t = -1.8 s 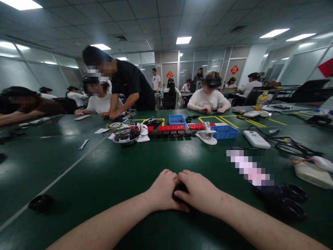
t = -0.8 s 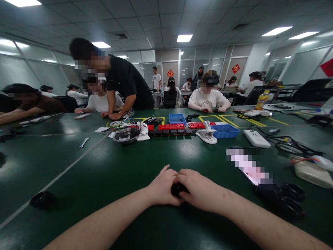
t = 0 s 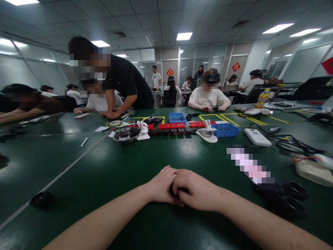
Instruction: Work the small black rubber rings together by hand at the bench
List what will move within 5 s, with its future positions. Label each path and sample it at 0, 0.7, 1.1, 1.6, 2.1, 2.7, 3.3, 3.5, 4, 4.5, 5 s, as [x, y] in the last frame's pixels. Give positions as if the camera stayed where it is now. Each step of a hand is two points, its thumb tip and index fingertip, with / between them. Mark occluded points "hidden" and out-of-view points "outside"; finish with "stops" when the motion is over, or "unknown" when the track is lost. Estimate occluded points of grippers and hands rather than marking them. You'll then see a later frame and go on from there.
small black rubber ring assembly: [175, 190] [181, 183] [179, 184] [172, 188] [178, 187] [178, 188] [173, 190] [173, 190] [179, 187] [178, 185] [176, 189]
left hand: [181, 205]/[184, 183] [187, 197]/[179, 186] [184, 196]/[180, 183] [175, 205]/[180, 183] [183, 209]/[186, 180] [184, 206]/[183, 185] [175, 207]/[183, 182] [177, 208]/[186, 182] [185, 211]/[186, 180] [184, 203]/[181, 183] [179, 204]/[181, 189]
right hand: [182, 191]/[176, 197] [178, 184]/[183, 181] [180, 186]/[180, 181] [179, 202]/[175, 208] [180, 193]/[176, 178] [177, 194]/[176, 186] [178, 204]/[175, 208] [180, 204]/[177, 207] [174, 196]/[178, 184] [175, 187]/[179, 181] [182, 199]/[175, 197]

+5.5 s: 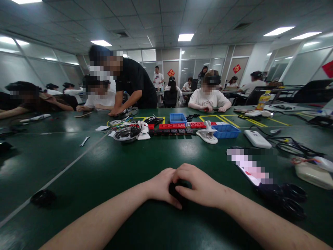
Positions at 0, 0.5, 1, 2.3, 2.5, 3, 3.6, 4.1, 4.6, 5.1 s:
small black rubber ring assembly: [178, 188] [180, 188] [180, 189] [180, 190] [180, 190] [179, 188] [171, 181] [177, 181] [178, 180] [174, 182]
left hand: [180, 210]/[185, 180] [186, 211]/[182, 184] [184, 208]/[181, 188] [187, 212]/[185, 187] [188, 212]/[184, 188] [182, 204]/[183, 187] [176, 193]/[180, 182] [183, 200]/[179, 174] [181, 195]/[178, 175] [175, 195]/[177, 180]
right hand: [179, 190]/[175, 188] [177, 193]/[180, 186] [178, 195]/[178, 188] [180, 199]/[179, 190] [180, 198]/[179, 189] [179, 194]/[176, 186] [182, 189]/[176, 195] [173, 185]/[174, 176] [172, 183]/[174, 178] [179, 188]/[171, 180]

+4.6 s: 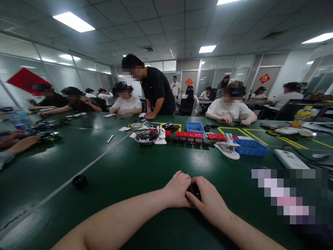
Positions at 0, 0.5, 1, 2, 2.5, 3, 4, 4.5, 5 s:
small black rubber ring assembly: [194, 191] [190, 192] [187, 194] [193, 189] [187, 191] [193, 191] [189, 194] [191, 197] [194, 192]
left hand: [196, 207]/[194, 186] [190, 206]/[193, 191] [190, 211]/[199, 188] [197, 201]/[193, 188] [189, 205]/[193, 195] unknown
right hand: [188, 192]/[190, 187] [195, 199]/[187, 189] [197, 204]/[190, 207] [189, 188]/[194, 185] [198, 202]/[187, 202] [194, 196]/[190, 186] [196, 201]/[187, 195] [195, 204]/[187, 196] [189, 193]/[193, 190]

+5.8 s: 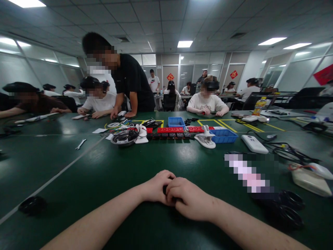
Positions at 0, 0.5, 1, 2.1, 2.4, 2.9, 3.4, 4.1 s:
small black rubber ring assembly: [169, 191] [173, 192] [175, 188] [170, 195] [175, 191] [176, 187] [175, 192] [174, 193]
left hand: [171, 205]/[177, 193] [173, 212]/[182, 182] [181, 211]/[182, 183] [171, 212]/[179, 194] [177, 216]/[184, 181] [182, 204]/[177, 187] [177, 205]/[178, 189] [178, 217]/[184, 182]
right hand: [178, 202]/[170, 206] [175, 196]/[169, 188] [170, 191]/[176, 185] [177, 206]/[169, 211] [171, 199]/[171, 186] [173, 189]/[178, 186] [177, 198]/[172, 191] [175, 186]/[172, 187]

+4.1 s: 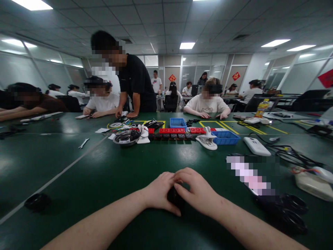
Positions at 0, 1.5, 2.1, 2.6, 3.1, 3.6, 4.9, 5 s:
left hand: [179, 217]/[185, 183] [176, 221]/[183, 193] [183, 217]/[179, 192] [178, 207]/[179, 192] [176, 211]/[181, 191] [182, 217]/[186, 186] [175, 213]/[184, 192] [178, 217]/[185, 188]
right hand: [177, 187]/[174, 187] [177, 207]/[170, 210] [174, 201]/[178, 192] [177, 196]/[177, 188] [183, 203]/[170, 203] [174, 193]/[176, 186] [178, 206]/[170, 210] [176, 201]/[171, 198]

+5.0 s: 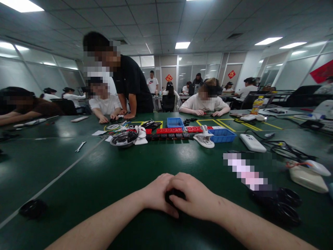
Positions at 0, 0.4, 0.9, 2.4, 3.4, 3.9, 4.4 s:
small black rubber ring assembly: [174, 197] [175, 192] [174, 189] [176, 173] [181, 174] stops
left hand: [176, 216]/[183, 187] [181, 209]/[178, 187] [175, 202]/[176, 188] [177, 192]/[173, 181] [168, 200]/[168, 167] [164, 198]/[168, 167] unknown
right hand: [173, 200]/[169, 197] [173, 200]/[175, 188] [172, 194]/[174, 185] [175, 178]/[171, 163] [168, 180]/[163, 169] unknown

